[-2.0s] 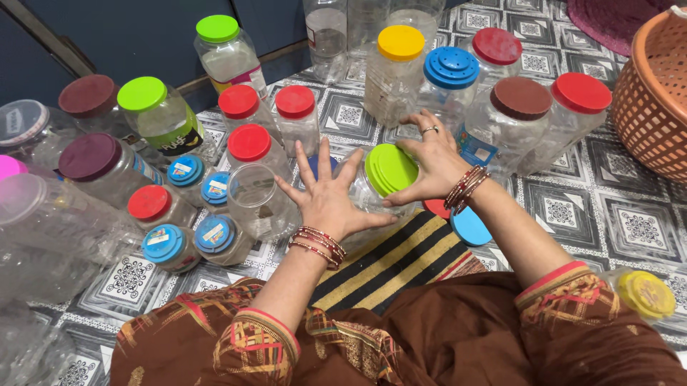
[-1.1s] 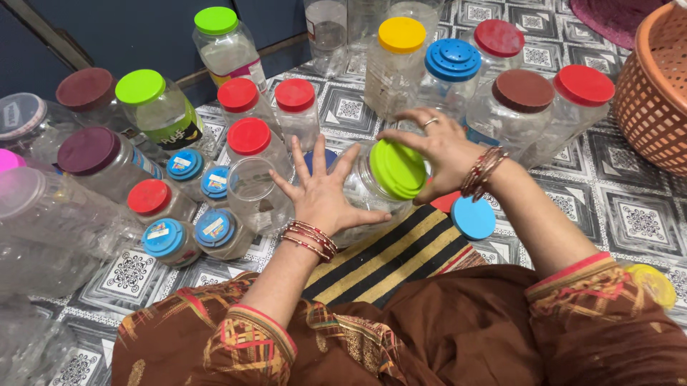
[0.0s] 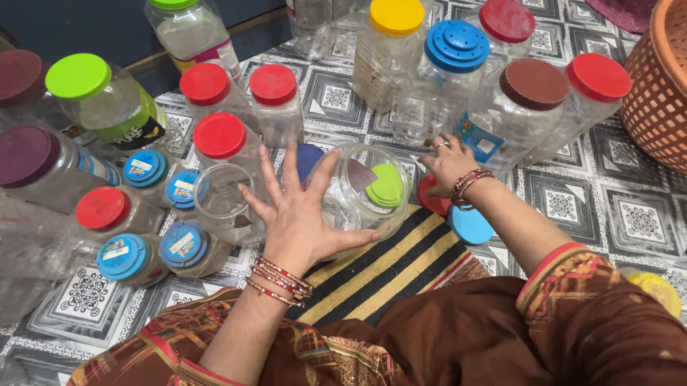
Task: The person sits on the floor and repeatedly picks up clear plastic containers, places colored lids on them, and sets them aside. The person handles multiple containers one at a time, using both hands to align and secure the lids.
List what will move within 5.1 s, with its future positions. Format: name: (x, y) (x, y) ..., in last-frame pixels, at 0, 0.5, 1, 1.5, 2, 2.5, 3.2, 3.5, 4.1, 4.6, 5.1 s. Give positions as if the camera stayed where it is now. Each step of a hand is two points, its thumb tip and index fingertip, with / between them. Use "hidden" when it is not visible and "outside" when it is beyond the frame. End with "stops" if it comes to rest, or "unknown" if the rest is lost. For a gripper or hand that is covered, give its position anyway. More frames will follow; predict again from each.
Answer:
large red lid: (433, 194) (433, 193) (429, 194) (404, 180) (371, 200) (370, 201) (368, 199) (369, 204) (370, 203) (374, 196) (376, 196)
wide clear plastic jar: (361, 197) (360, 197) (357, 198) (357, 199) (353, 207) (350, 210) stops
left hand: (375, 244)/(337, 152) (375, 244)/(335, 152) (374, 245)/(335, 154) (376, 254)/(341, 152) (375, 258)/(344, 157) (372, 258)/(339, 156) (369, 258)/(339, 157) (372, 258)/(339, 157) (368, 258)/(336, 157) (368, 254)/(335, 155) (368, 252)/(335, 154)
right hand: (428, 197)/(420, 160) (447, 216)/(448, 181) (453, 218)/(438, 176) (434, 217)/(407, 127) (406, 232)/(371, 147) (391, 234)/(378, 143) (384, 235)/(384, 144) (403, 237)/(367, 146) (393, 238)/(379, 148) (390, 234)/(388, 146) (382, 228)/(384, 147)

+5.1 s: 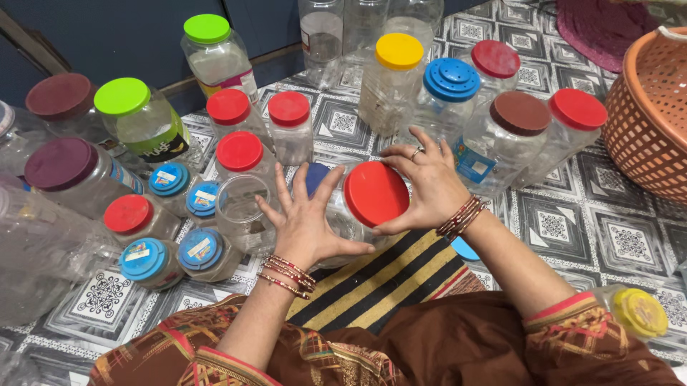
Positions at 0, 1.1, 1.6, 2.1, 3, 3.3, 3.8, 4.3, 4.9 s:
large red lid: (377, 193) (376, 193) (375, 193) (377, 194) (375, 195) (372, 192) (389, 161) (371, 79) (334, 32)
wide clear plastic jar: (350, 214) (350, 214) (349, 215) (350, 216) (347, 217) (346, 214) (371, 196) (360, 127) (334, 86)
left hand: (369, 256)/(341, 168) (371, 255)/(342, 166) (370, 256)/(342, 167) (370, 257)/(343, 166) (366, 257)/(341, 167) (365, 254)/(335, 164) (368, 245)/(327, 154) (365, 230)/(334, 155) (366, 223)/(332, 150)
right hand: (382, 234)/(384, 163) (376, 240)/(392, 163) (377, 240)/(398, 167) (387, 240)/(384, 163) (382, 238)/(388, 165) (374, 232)/(382, 159) (390, 203)/(407, 127) (367, 121)/(395, 49) (328, 67)/(358, 12)

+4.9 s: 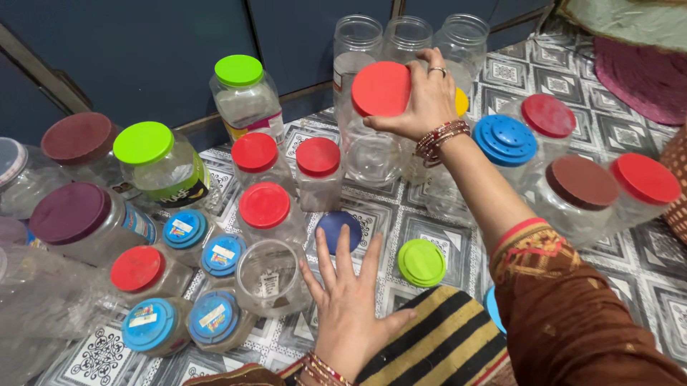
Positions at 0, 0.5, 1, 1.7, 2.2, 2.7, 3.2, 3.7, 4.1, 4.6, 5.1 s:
large red lid: (382, 89) (339, 68) (319, 69) stops
wide clear plastic jar: (375, 142) (336, 110) (314, 103) stops
tall clear jar with dark label: (354, 62) (354, 62) (354, 62) (354, 62) (362, 57) (372, 75) (382, 82) (402, 165) (405, 259) (389, 301) (380, 306)
left hand: (410, 317)/(376, 228) (408, 310)/(371, 225) (405, 285)/(372, 228) (384, 257)/(378, 234) (387, 248)/(378, 234) (381, 248)/(380, 232) (365, 254)/(369, 232) (394, 299)/(361, 238) (385, 323)/(354, 260) (389, 334)/(349, 265) (400, 333)/(348, 249)
right hand: (372, 124)/(410, 69) (327, 97)/(364, 45) (308, 99)/(341, 48) (352, 68)/(363, 26) (371, 58)/(363, 39) (379, 74)/(380, 73) (396, 90)/(397, 90) (433, 182)/(431, 177) (437, 279)/(434, 273) (423, 330)/(418, 328) (414, 336)/(409, 333)

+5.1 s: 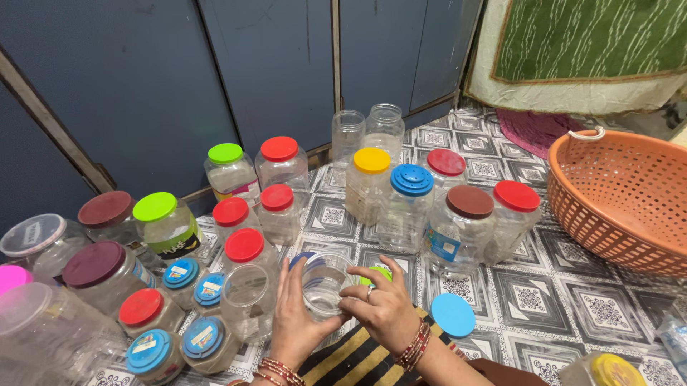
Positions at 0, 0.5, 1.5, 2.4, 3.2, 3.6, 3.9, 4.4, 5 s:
tall clear jar with dark label: (325, 293) (322, 286) (306, 279) (309, 280) (316, 279) (327, 289) stops
dark blue lid: (306, 265) (306, 265) (306, 265) hidden (358, 230) (342, 265) (342, 274) stops
left hand: (346, 316)/(300, 257) (342, 300)/(291, 256) (326, 298)/(277, 255) (326, 300)/(281, 255) (337, 300)/(290, 253) (350, 317)/(307, 256) stops
right hand: (350, 308)/(345, 305) (357, 291)/(350, 265) (326, 287)/(313, 268) (330, 296)/(332, 250) (362, 268)/(360, 200) (350, 304)/(339, 229) (354, 316)/(338, 240) (351, 315)/(338, 234) (347, 314)/(334, 222)

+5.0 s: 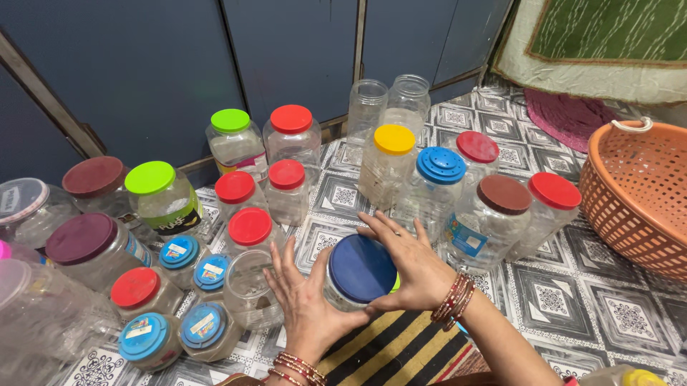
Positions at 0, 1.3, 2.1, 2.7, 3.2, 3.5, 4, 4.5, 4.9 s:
right hand: (369, 315)/(359, 212) (370, 317)/(363, 233) (365, 315)/(372, 235) (343, 305)/(380, 241) (362, 314)/(373, 236) (341, 301)/(386, 242) (354, 309)/(392, 249) (348, 304)/(393, 247) (365, 314)/(372, 236)

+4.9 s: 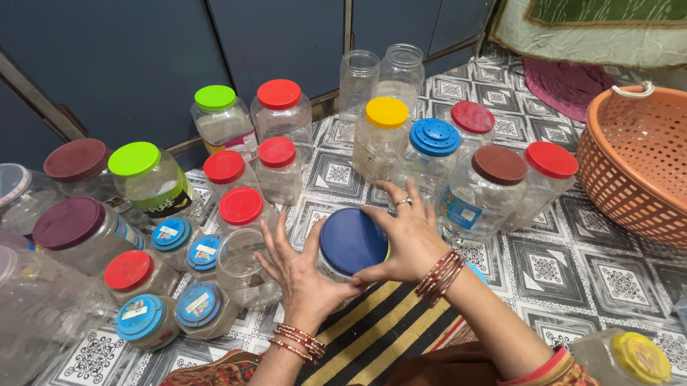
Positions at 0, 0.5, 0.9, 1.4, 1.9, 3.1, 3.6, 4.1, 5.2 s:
tall clear jar with dark label: (340, 268) (338, 269) (339, 267) (341, 266) (341, 263) (342, 251) (342, 254) (336, 262) (337, 256)
dark blue lid: (353, 241) (352, 242) (353, 239) (356, 240) (353, 236) (349, 220) (350, 223) (346, 233) (351, 227)
left hand: (365, 289)/(324, 221) (366, 287)/(326, 221) (367, 285)/(325, 219) (365, 287)/(330, 220) (363, 282)/(326, 220) (352, 278)/(318, 220) (355, 276)/(317, 219) (354, 279)/(315, 217) (365, 273)/(314, 218)
right hand: (359, 288)/(366, 210) (352, 285)/(360, 205) (350, 282)/(372, 209) (357, 284)/(377, 212) (354, 279)/(374, 209) (332, 256)/(381, 193) (339, 260)/(377, 203) (342, 274)/(366, 207) (349, 268)/(366, 202)

